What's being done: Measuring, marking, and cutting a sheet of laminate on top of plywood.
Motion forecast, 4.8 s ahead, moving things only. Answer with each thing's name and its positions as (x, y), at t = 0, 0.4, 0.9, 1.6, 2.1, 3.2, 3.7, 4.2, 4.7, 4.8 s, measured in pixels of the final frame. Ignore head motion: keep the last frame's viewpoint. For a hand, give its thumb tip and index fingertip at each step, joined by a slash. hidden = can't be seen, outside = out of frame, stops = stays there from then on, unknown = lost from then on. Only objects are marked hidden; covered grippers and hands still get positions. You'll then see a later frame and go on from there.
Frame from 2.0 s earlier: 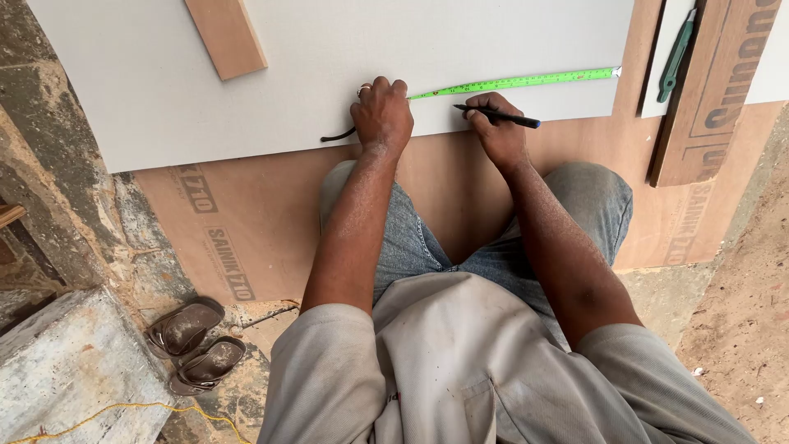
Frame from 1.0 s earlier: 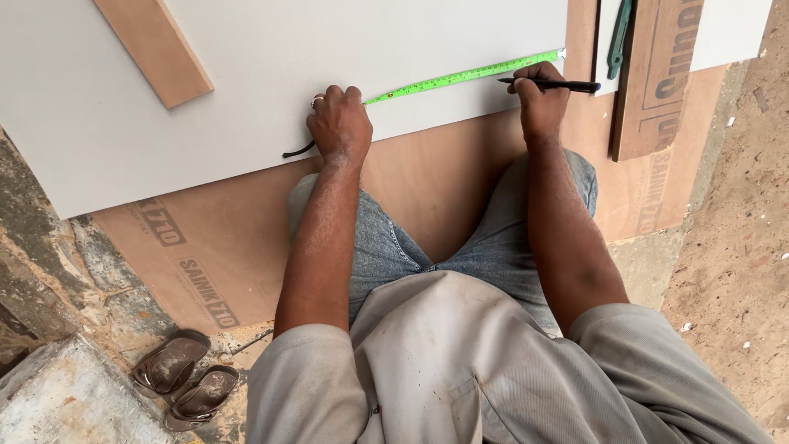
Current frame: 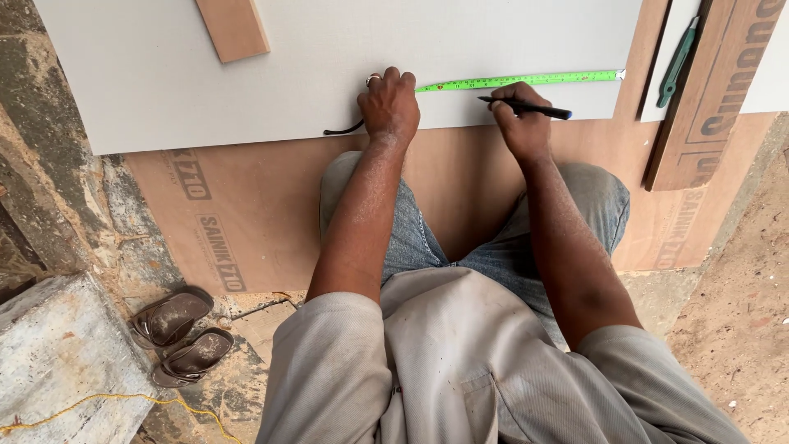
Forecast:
tape measure with green blade: (375, 81) (373, 82) (372, 81) (374, 76) (378, 75) (461, 133) (472, 66) outside outside outside
black marker pen: (526, 106) (487, 102) (487, 104) (586, 101) (580, 105) (475, 144) (495, 64) outside (440, 109) (423, 54)
left hand: (403, 96)/(403, 89) (402, 96)/(401, 90) (402, 95)/(401, 88) (402, 91)/(402, 88) (404, 89)/(406, 86) (454, 99)/(453, 97) (395, 138)/(323, 67) (395, 140)/(325, 71) (399, 148)/(333, 75) (399, 145)/(332, 72)
right hand: (499, 103)/(497, 97) (465, 98)/(462, 94) (463, 102)/(458, 98) (562, 95)/(597, 86) (558, 107)/(595, 91) (444, 146)/(461, 120) (466, 61)/(488, 52) outside (446, 130)/(451, 131) (434, 82)/(432, 84)

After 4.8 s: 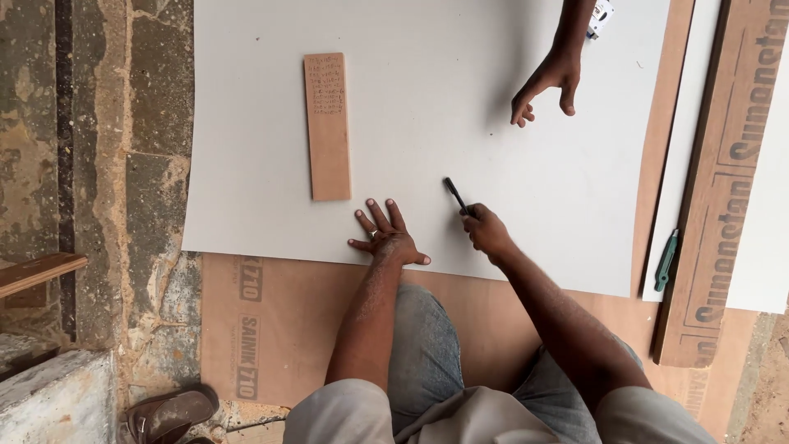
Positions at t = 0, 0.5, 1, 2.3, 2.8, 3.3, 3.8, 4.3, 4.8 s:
black marker pen: (457, 197) hidden hidden hidden hidden hidden hidden hidden outside
green utility knife: (666, 261) (666, 261) (697, 237) (612, 159) (581, 115) outside outside outside outside
left hand: (431, 261)/(386, 200) (427, 254)/(383, 195) (431, 251)/(380, 192) (437, 222)/(382, 171) (441, 211)/(390, 167) (435, 187)/(389, 149) (444, 189)/(397, 155) outside outside
right hand: (464, 217)/(461, 219) (477, 214)/(478, 207) (666, 261)/(680, 258) (593, 183)/(607, 197) (561, 152)/(574, 162) (538, 59)/(555, 56) (544, 33)/(555, 34) (543, 32)/(551, 35) (544, 21)/(550, 23)

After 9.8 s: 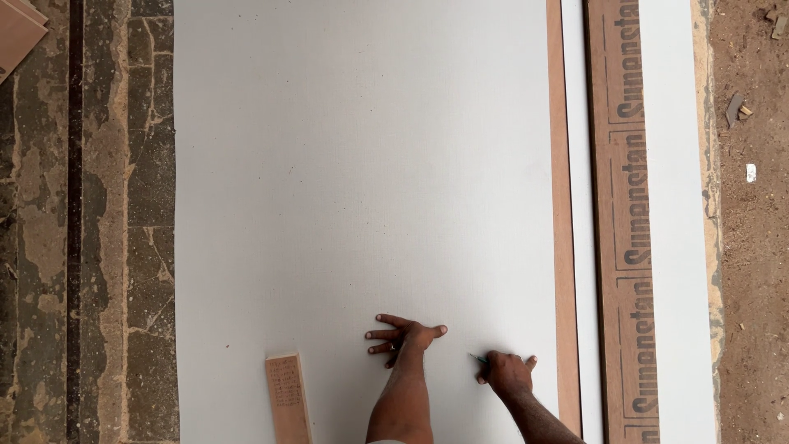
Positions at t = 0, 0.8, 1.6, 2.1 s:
green utility knife: (482, 361) (483, 356) (483, 354) (469, 374)
left hand: (445, 325)/(378, 319) (446, 321)/(379, 314) (446, 319)/(378, 312) (434, 340)/(362, 325)
right hand: (482, 373)/(490, 376) (482, 368)/(490, 372) (481, 367)/(488, 368) (466, 388)/(474, 389)

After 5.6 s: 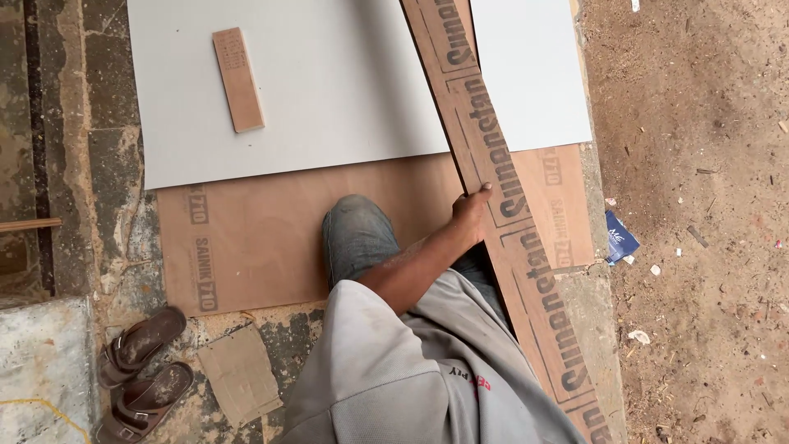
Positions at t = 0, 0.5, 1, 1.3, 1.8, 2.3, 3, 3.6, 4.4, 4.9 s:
green utility knife: hidden hidden (623, 440) (492, 318) (458, 307) (535, 305) (526, 285) (538, 282) (533, 285) (530, 282)
long printed plywood straightedge: (483, 154) (499, 161) (492, 168) (418, 159) (355, 166) (344, 157) (331, 198) (329, 221) stops
left hand: (492, 192)/(492, 196) (535, 253)/(536, 258) (502, 194)/(478, 190) (440, 235)/(432, 241) (369, 261)/(339, 263) (392, 280)/(349, 251) (374, 288)/(323, 272) (364, 281)/(318, 262) (369, 286)/(326, 269) (371, 288)/(328, 272)

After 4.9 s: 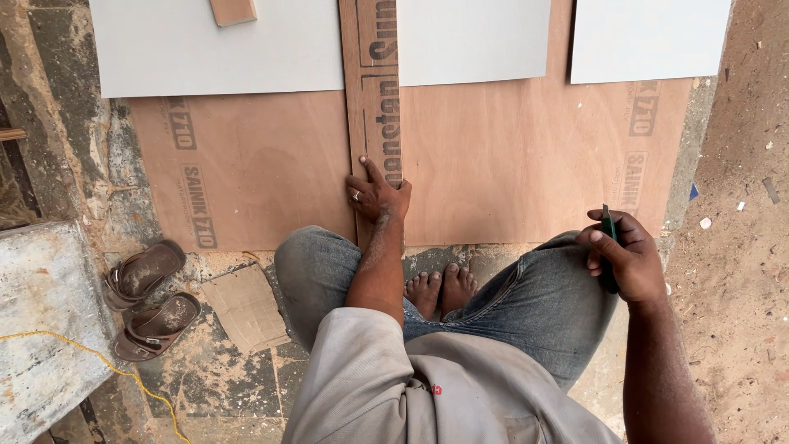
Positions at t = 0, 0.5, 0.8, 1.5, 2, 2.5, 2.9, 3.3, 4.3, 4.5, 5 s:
green utility knife: (608, 238) (589, 215) (643, 223) outside outside outside outside outside outside outside outside
long printed plywood straightedge: (372, 99) (380, 59) (355, 42) outside (340, 43) stops
left hand: (407, 183)/(360, 157) (390, 170)/(373, 165) (364, 94)/(347, 89) outside outside outside outside outside outside outside outside
right hand: (592, 233)/(592, 217) (574, 219)/(575, 206) (634, 215)/(635, 206) outside outside outside outside outside outside outside outside

